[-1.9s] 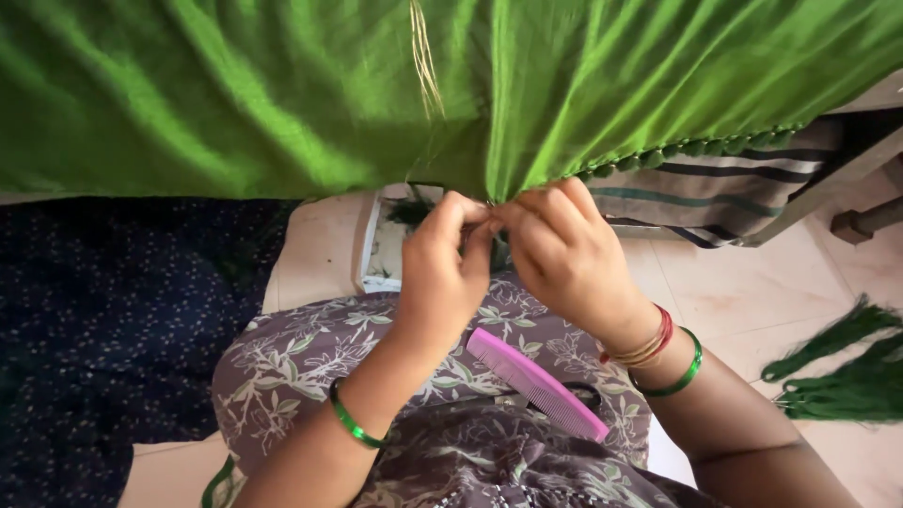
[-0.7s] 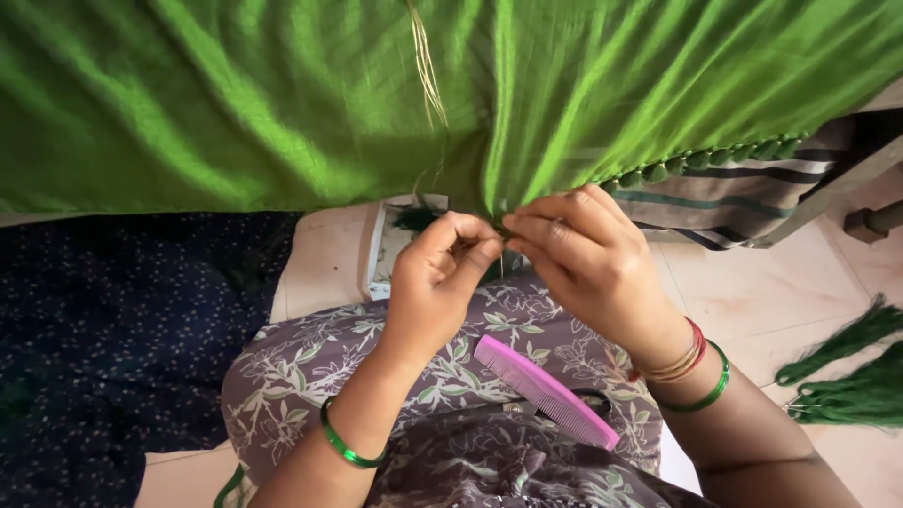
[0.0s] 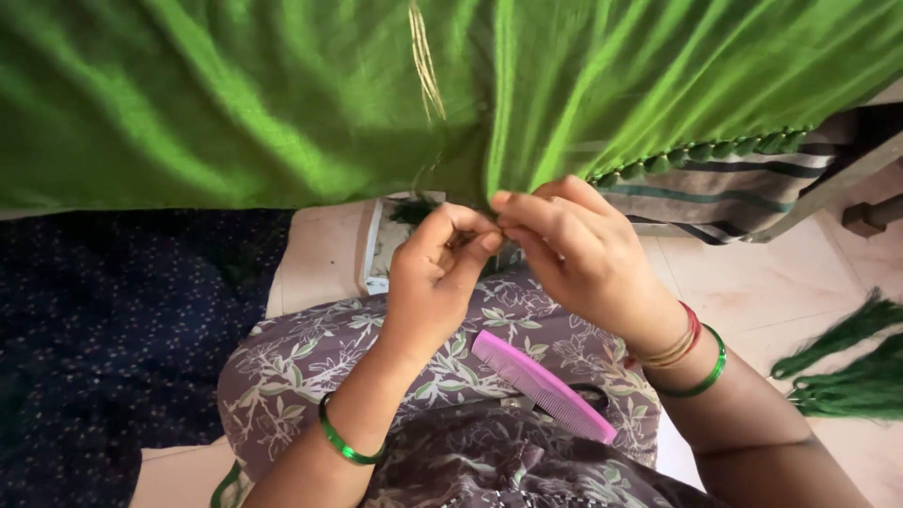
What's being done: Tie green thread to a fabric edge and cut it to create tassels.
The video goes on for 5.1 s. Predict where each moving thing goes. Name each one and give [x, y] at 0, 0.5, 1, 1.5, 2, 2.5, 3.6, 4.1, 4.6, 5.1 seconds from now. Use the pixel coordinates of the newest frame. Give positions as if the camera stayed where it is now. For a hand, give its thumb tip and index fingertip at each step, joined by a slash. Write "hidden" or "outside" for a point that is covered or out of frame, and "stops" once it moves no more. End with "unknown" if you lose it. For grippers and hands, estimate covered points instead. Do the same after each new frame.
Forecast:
left hand: [494, 237]/[493, 234] [509, 243]/[504, 240] [500, 256]/[504, 253] [487, 250]/[524, 212] [478, 233]/[472, 223] [486, 212]/[477, 216] [498, 230]/[492, 221] [517, 244]/[513, 239] [493, 223]/[479, 230] [498, 243]/[497, 240]
right hand: [511, 221]/[511, 186] [523, 224]/[519, 213] [523, 208]/[527, 208] [520, 247]/[520, 241] [525, 230]/[525, 222] [550, 228]/[529, 213] [516, 226]/[503, 210] [546, 235]/[545, 230] [563, 224]/[564, 223] [515, 262]/[516, 257]

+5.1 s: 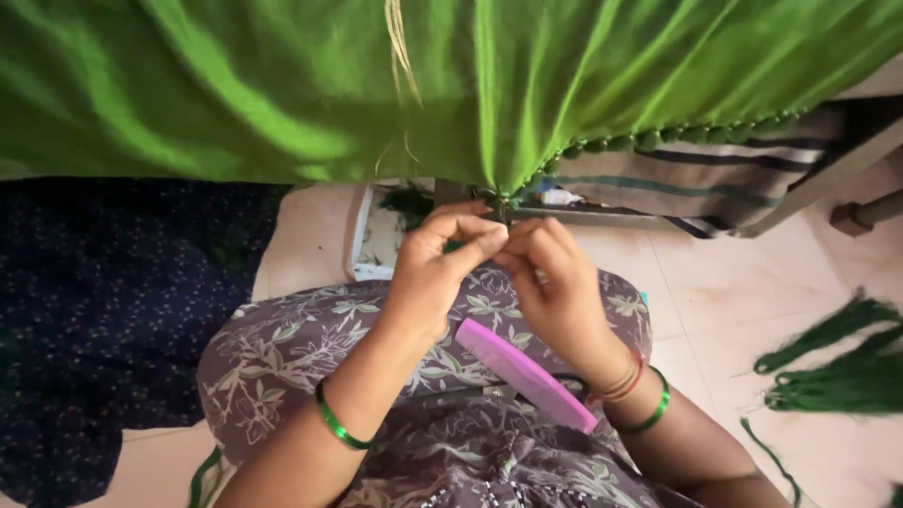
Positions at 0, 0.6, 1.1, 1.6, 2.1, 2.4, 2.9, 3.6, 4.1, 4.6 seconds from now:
pink comb: [526, 374] [539, 375] [562, 330] stops
black-handled scissors: [508, 389] [508, 389] [541, 419] [614, 388] [575, 297] [577, 288] [636, 286] [640, 250] [627, 281] [611, 249]
green fabric with tassels: [449, 87] [470, 89] [458, 81] [452, 84] [438, 67] [445, 68] [454, 69] [450, 67] [442, 75] [442, 75]
sewing needle: hidden [502, 221] [495, 224] hidden hidden hidden hidden hidden [484, 212] [470, 208]
left hand: [495, 236]/[494, 233] [483, 179]/[477, 180] [488, 200]/[485, 195] [479, 202]/[477, 207] [466, 205]/[465, 207] [470, 204]/[468, 207] [493, 194]/[479, 177] [488, 194]/[477, 181] [484, 232]/[486, 229] [461, 224]/[463, 233]
right hand: [512, 256]/[512, 250] [579, 397]/[572, 363] [619, 457]/[606, 422] [632, 447]/[621, 440] [631, 362]/[604, 358] [606, 367]/[601, 355] [636, 357]/[673, 338] [662, 321]/[693, 291] [653, 346]/[688, 316] [671, 311]/[707, 282]

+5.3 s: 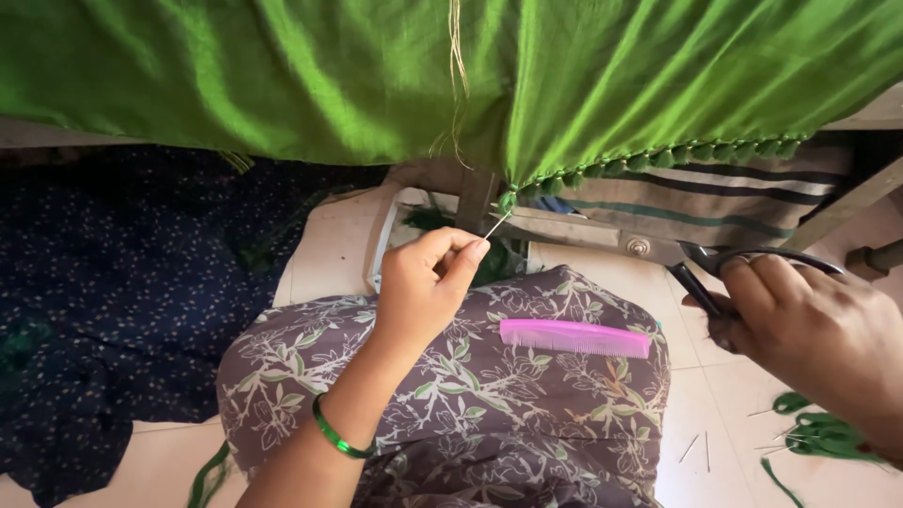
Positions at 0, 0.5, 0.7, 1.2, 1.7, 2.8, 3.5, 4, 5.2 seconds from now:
pink comb: [576, 337] [576, 337] [576, 337] [576, 337] [576, 337] [629, 207] [601, 231] [597, 221] [570, 350]
black-handled scissors: [643, 247] [613, 307] [576, 357] [555, 397] [555, 397] [555, 397] [555, 397] [555, 397] [608, 435]
green fabric with tassels: [474, 79] [474, 79] [474, 79] [474, 79] [470, 96] [482, 97] [473, 86] [474, 87] [492, 82]
sewing needle: [495, 227] [474, 233] [454, 275] [549, 335] [676, 455] [696, 448] stops
left hand: [482, 245]/[479, 247] [454, 253]/[454, 248] [433, 289]/[436, 284] [533, 339]/[532, 336] [506, 182]/[508, 185] [533, 188]/[540, 202] [526, 198]/[524, 202] [519, 189]/[525, 197] [537, 219]/[502, 207]
right hand: [711, 324]/[737, 281] [662, 359]/[665, 326] [604, 408]/[617, 389] [573, 363]/[557, 346] [685, 429]/[689, 432] [622, 211]/[597, 190] [601, 232]/[576, 217] [591, 223]/[573, 206] [653, 462]/[649, 467]

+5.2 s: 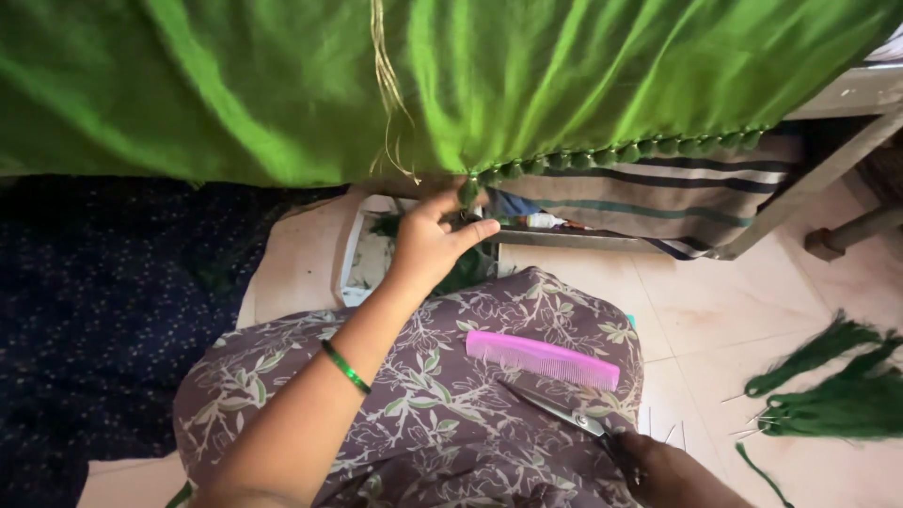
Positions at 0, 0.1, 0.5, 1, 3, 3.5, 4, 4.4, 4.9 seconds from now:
black-handled scissors: [587, 423] [584, 421] [636, 266] [576, 208] [528, 413] stops
green fabric with tassels: [437, 85] [437, 85] [433, 81] [422, 76] hidden hidden [485, 98] [485, 98] [477, 111]
left hand: [496, 216]/[463, 206] [497, 199]/[469, 167] [474, 190]/[484, 190] [462, 205]/[478, 206] outside outside outside [524, 225]/[519, 192] [517, 178]/[549, 188]
right hand: [633, 446]/[631, 451] [633, 462]/[622, 459] [657, 337]/[680, 308] [618, 284]/[639, 224] unknown

